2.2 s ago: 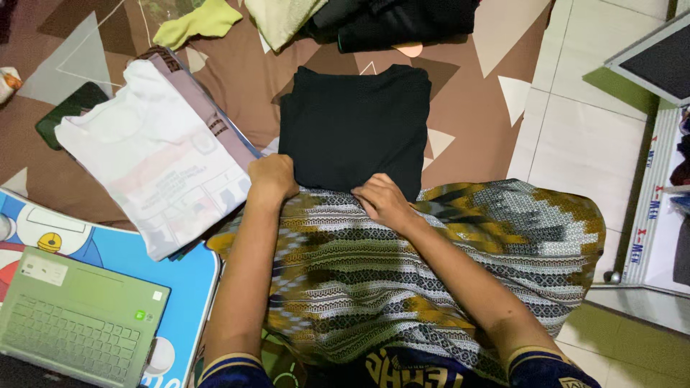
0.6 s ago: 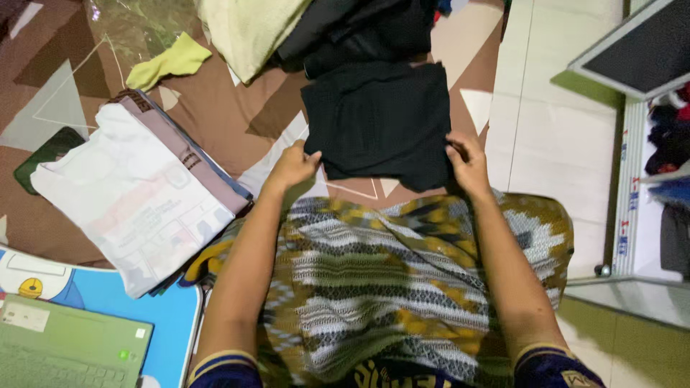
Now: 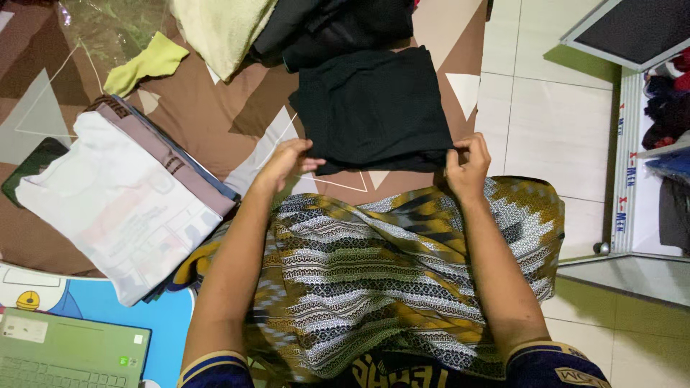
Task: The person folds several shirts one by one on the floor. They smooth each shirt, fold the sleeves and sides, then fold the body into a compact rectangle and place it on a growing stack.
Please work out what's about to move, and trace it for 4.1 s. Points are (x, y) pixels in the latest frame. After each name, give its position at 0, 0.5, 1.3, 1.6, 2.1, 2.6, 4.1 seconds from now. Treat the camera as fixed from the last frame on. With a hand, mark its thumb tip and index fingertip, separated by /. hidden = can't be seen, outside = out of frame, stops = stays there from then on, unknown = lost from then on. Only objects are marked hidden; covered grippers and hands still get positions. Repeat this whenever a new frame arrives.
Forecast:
black folded garment: (372, 112) (373, 114) (368, 166) (368, 166) (366, 169) stops
left hand: (306, 143)/(312, 145) (319, 148)/(308, 155) (312, 170)/(272, 138) (340, 131)/(335, 127) (329, 137)/(335, 116) (346, 165)/(337, 134) (424, 125)/(414, 109)
right hand: (454, 149)/(455, 147) (442, 157)/(443, 157) (428, 169)/(445, 142) (392, 140)/(393, 126) (390, 128)/(402, 104) (401, 143)/(410, 124) (429, 212)/(443, 202)

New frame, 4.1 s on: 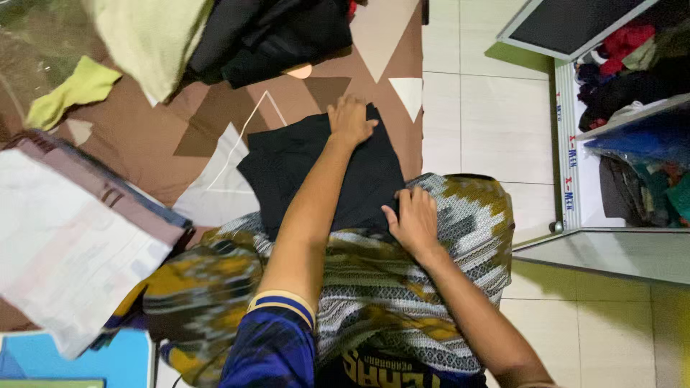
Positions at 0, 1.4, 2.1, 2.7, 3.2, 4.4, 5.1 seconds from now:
black folded garment: (323, 172) (332, 152) (335, 160) (339, 160) (290, 153) (74, 94) (92, 99)
left hand: (374, 121)/(363, 105) (361, 223)/(371, 215) (282, 162)/(271, 154) (295, 165)/(279, 155) (275, 177)/(264, 140) (201, 139)/(154, 111) (214, 125)/(169, 103)
right hand: (385, 208)/(398, 196) (420, 176)/(426, 164) (414, 162)/(404, 159) (360, 183)/(404, 169) (316, 185)/(351, 133) (173, 27)/(185, 32) (226, 121)/(231, 123)

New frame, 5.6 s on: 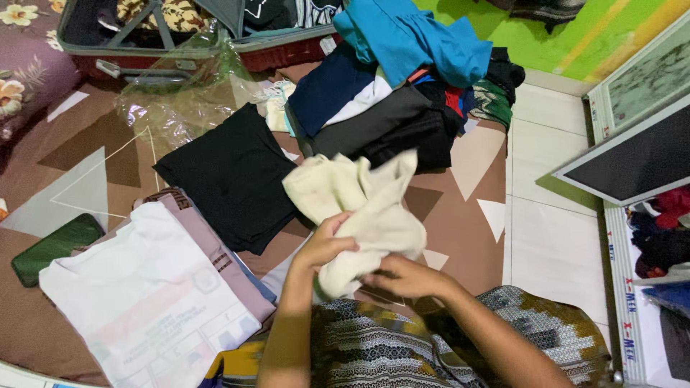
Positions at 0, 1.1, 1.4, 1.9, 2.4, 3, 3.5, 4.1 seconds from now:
cream garment: (356, 216) (242, 176) (259, 181) (259, 181) (259, 181) (259, 181) (259, 181) (262, 172)
navy, white and tan garment: (336, 92) (337, 77) (387, 156) (444, 260) (452, 281) (461, 320) (451, 302) (427, 308)
left hand: (358, 248)/(366, 219) (293, 187)/(229, 176) (392, 235)/(364, 182) (392, 278)/(405, 244) (403, 316)/(400, 245) (407, 278)/(407, 270) (419, 292)/(408, 274) (300, 193)/(290, 184)
right hand: (367, 282)/(361, 279) (401, 99)/(396, 75) (430, 182)/(423, 171) (434, 282)/(426, 273) (426, 298)/(417, 293) (475, 291)/(449, 279) (447, 288)/(427, 279) (432, 291)/(418, 287)

